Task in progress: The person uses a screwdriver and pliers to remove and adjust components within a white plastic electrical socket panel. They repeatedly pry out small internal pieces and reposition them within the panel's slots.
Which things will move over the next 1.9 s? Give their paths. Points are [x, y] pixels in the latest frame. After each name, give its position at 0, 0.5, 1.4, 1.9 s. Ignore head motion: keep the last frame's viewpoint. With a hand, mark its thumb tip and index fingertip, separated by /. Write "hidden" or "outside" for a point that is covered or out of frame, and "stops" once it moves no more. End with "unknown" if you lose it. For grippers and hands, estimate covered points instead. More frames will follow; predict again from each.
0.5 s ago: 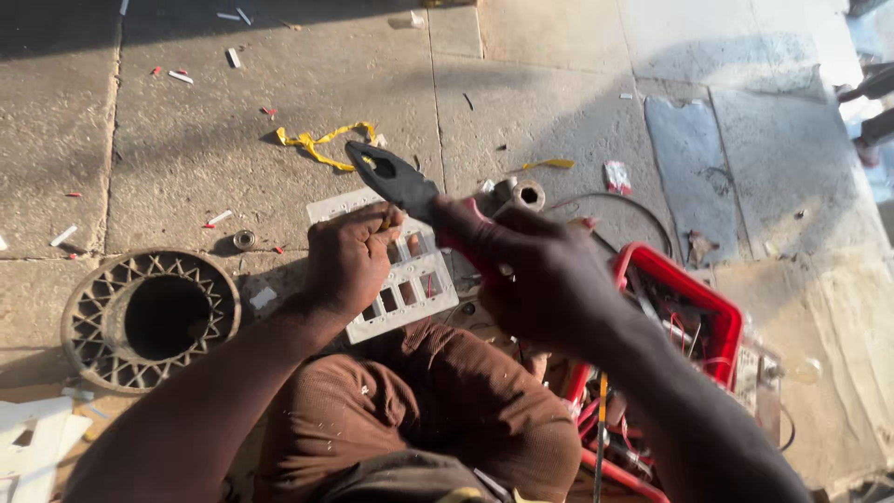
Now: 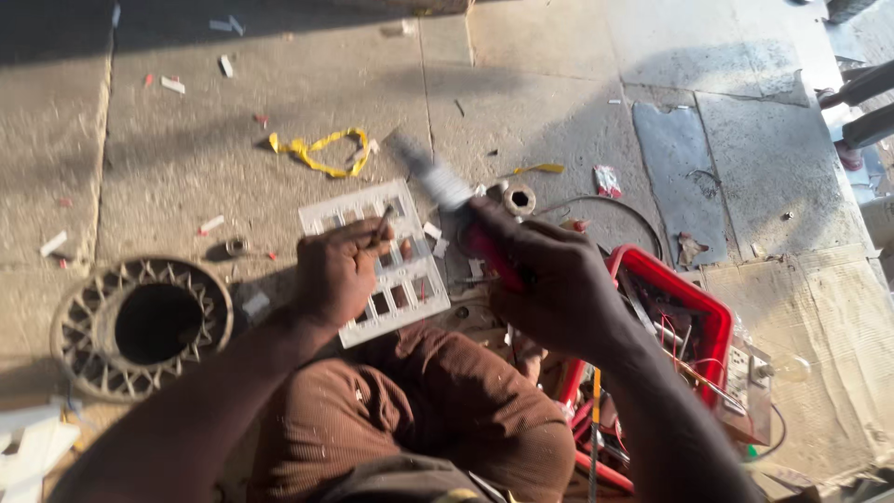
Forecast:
red-handled pliers: [461, 207] [417, 407] [416, 396] [416, 396]
long yellow screwdriver: [595, 412] [595, 412] [423, 208] [486, 247]
short brownish metal rod tool: [383, 226] [416, 200] hidden hidden
left hand: [377, 240]/[385, 231] [408, 219]/[419, 207] [369, 216]/[363, 190] [339, 272]/[325, 262]
right hand: [500, 285]/[477, 205] [436, 442]/[418, 395] [419, 244]/[413, 235] [455, 262]/[453, 254]

